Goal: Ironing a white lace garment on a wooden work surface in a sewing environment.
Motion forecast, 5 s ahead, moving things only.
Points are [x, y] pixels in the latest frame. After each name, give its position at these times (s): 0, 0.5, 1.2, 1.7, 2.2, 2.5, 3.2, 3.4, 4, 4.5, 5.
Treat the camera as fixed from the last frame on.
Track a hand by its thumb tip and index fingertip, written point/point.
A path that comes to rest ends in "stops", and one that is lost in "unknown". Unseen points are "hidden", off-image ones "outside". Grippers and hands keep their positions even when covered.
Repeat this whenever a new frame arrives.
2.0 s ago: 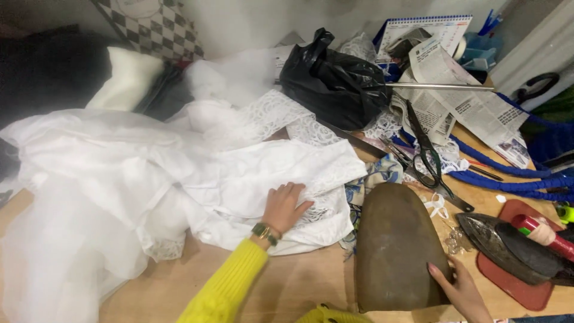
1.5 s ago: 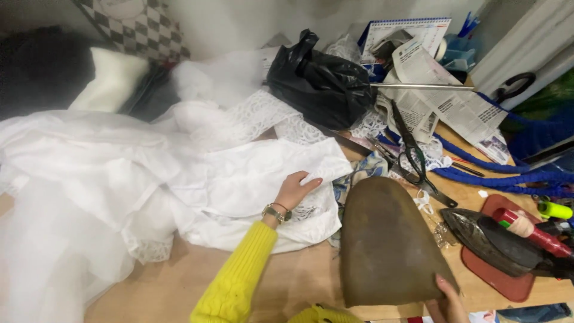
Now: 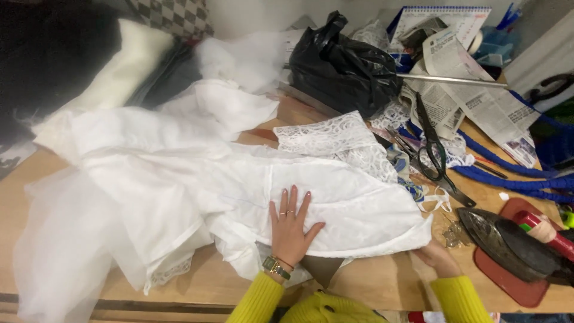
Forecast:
white lace dress: [220, 193] [225, 196] [234, 192] [240, 192] stops
steam iron with red handle: [518, 244] [518, 244] [518, 244] [518, 244] [518, 244] [518, 244] [518, 244] [518, 244] [513, 253] [421, 242] [398, 241]
left hand: [324, 224]/[309, 193] [379, 252]/[373, 217] [311, 215]/[301, 188] [315, 219]/[305, 200] [325, 225]/[315, 211] [350, 231]/[339, 213] [364, 241]/[357, 215] [366, 243]/[358, 213] [363, 247]/[357, 213] [367, 249]/[354, 215] [321, 233]/[307, 206]
right hand: [409, 215]/[397, 218] [410, 215]/[417, 205] [372, 197]/[362, 180] [353, 209]/[349, 199] [330, 220]/[333, 212] [372, 228]/[374, 222] [378, 234]/[383, 211] [451, 227]/[457, 223] [517, 234]/[524, 222] [419, 238]/[439, 221] [394, 232]/[417, 220]

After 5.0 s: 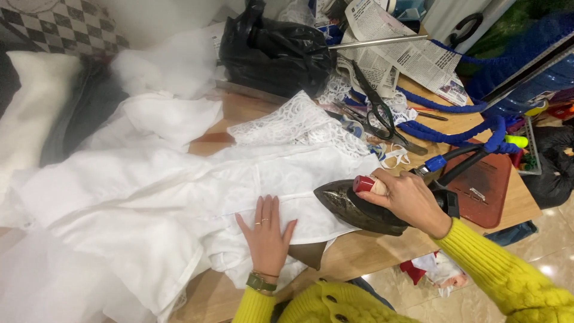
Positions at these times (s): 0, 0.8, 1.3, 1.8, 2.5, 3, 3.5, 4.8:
white lace dress: [202, 202] [202, 202] [202, 202] [202, 202] [202, 202] [190, 205] [192, 204] [203, 200]
brown tailor's pressing pad: [308, 252] [308, 252] [308, 252] [308, 252] [308, 252] [307, 254] [319, 242] [354, 245]
steam iron with red handle: [368, 205] [308, 211] [360, 205] [462, 199] [472, 185] stops
left hand: [296, 220]/[276, 198] [250, 218]/[248, 203] [251, 216]/[249, 201] [302, 219]/[288, 194] [285, 222]/[273, 197] [229, 219]/[214, 199] [317, 233]/[316, 215] [326, 229]/[338, 212]
right hand: [362, 198]/[379, 180] [288, 212]/[304, 192] [353, 203]/[366, 180] [460, 177]/[473, 170] [468, 165]/[482, 155] [331, 248]/[326, 251] [328, 215]/[328, 207] [374, 265]/[370, 244]

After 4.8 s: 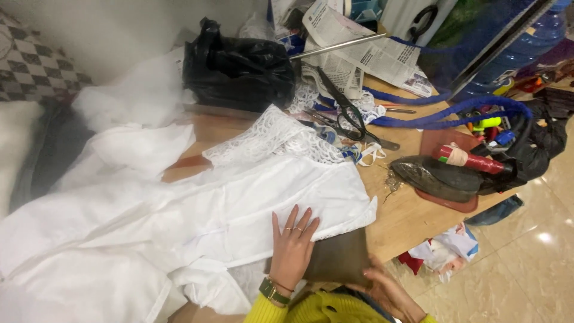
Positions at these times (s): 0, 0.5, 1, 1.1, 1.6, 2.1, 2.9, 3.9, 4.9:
brown tailor's pressing pad: [332, 253] [303, 270] [288, 266] stops
steam iron with red handle: [444, 174] [444, 174] [444, 174] [444, 174] [444, 174] [432, 179] [362, 184] [374, 181] [333, 206]
left hand: [310, 238]/[318, 219] [315, 262]/[307, 231] [311, 230]/[295, 202] [311, 231]/[296, 203] [336, 212]/[312, 194] [341, 216]/[321, 191] [320, 227]/[294, 206] [284, 234]/[275, 220] [288, 236]/[276, 221]
right hand: [361, 266]/[358, 245] [296, 278]/[288, 281] [323, 193]/[319, 169] [328, 194]/[325, 168] [424, 159]/[435, 136] [428, 173]/[434, 156] [359, 186]/[371, 165] [371, 181]/[389, 163] [325, 209]/[338, 185]

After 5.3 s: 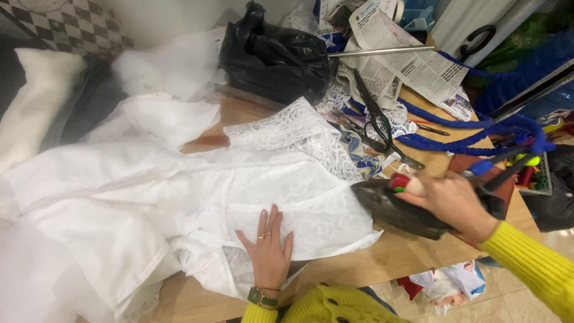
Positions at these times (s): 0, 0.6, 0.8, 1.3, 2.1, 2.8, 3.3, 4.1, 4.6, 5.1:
white lace dress: [187, 208] [187, 208] [187, 208] [185, 210] [188, 235] stops
steam iron with red handle: [405, 205] [464, 199] [462, 198] [463, 200] [463, 200] [463, 200] [464, 202] [369, 221] [327, 227] [268, 236]
left hand: [291, 233]/[282, 214] [296, 256]/[281, 229] [270, 260]/[259, 235] [249, 251]/[250, 232] [294, 232]/[278, 203] [287, 234]/[259, 208] [332, 227]/[308, 198] [330, 228]/[308, 199] [283, 241]/[257, 215] [239, 247]/[236, 232]
right hand: [400, 197]/[416, 183] [467, 188]/[486, 173] [463, 187]/[482, 169] [357, 238]/[350, 222] [328, 201]/[322, 178] [401, 196]/[399, 187] [467, 194]/[478, 172] [380, 200]/[396, 186] [342, 212]/[359, 190] [281, 230]/[293, 203]

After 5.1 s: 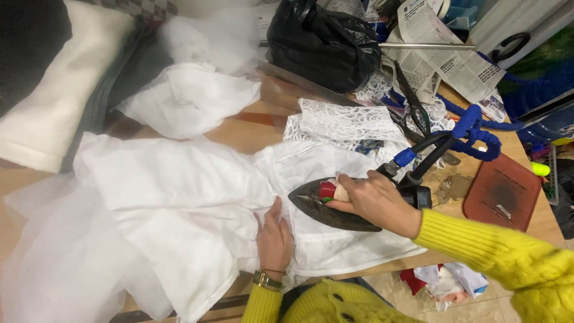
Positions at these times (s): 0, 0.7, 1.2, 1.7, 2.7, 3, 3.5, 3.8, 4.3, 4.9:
white lace dress: [233, 208] [233, 208] [233, 208] [233, 208] [233, 208] [235, 200] [232, 188] [231, 185] [222, 185] [235, 195]
brown tailor's pressing pad: [412, 201] [412, 201] [412, 201] [412, 201] [412, 201] [412, 201] [412, 201] [394, 197] [396, 185] [429, 170]
steam iron with red handle: [341, 203] [418, 198] [481, 211] [502, 197] stops
left hand: [283, 220]/[279, 205] [275, 219]/[277, 202] [291, 214]/[278, 200] [338, 227]/[324, 200] [294, 280]/[290, 261] [288, 246]/[284, 245] [293, 181]/[280, 175] [278, 219]/[275, 195] [249, 216]/[248, 210] [291, 137]/[272, 115]
right hand: [330, 205]/[344, 181] [411, 191]/[433, 163] [485, 180]/[494, 191] [513, 175]/[519, 174] [401, 237]/[408, 197] [416, 238]/[409, 226] [395, 159]/[403, 145] [372, 236]/[366, 216] [363, 221]/[358, 188] [352, 172]/[345, 166]

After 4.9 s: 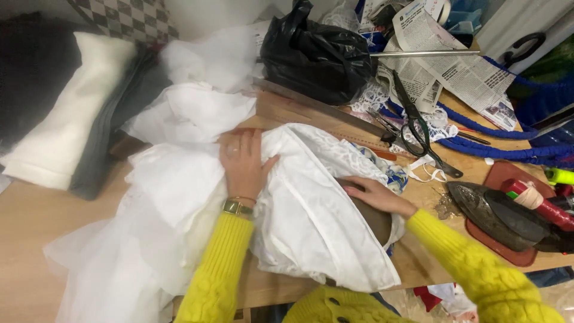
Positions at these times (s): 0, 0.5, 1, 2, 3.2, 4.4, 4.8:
white lace dress: [229, 211] [238, 200] [236, 210] [242, 213] [240, 209] [259, 214] [263, 210]
brown tailor's pressing pad: [368, 208] [368, 212] [368, 234] [356, 192] hidden hidden hidden
left hand: [279, 155]/[260, 134] [284, 225]/[274, 224] [301, 279]/[287, 269] [377, 298]/[367, 283] [292, 193]/[277, 172] [334, 165]/[323, 151] [355, 159]/[344, 154]
right hand: [342, 189]/[338, 181] [369, 219]/[372, 197] [351, 226]/[347, 211] [353, 191]/[346, 184] [423, 258]/[412, 254] [366, 220]/[367, 206] [395, 235]/[402, 215]

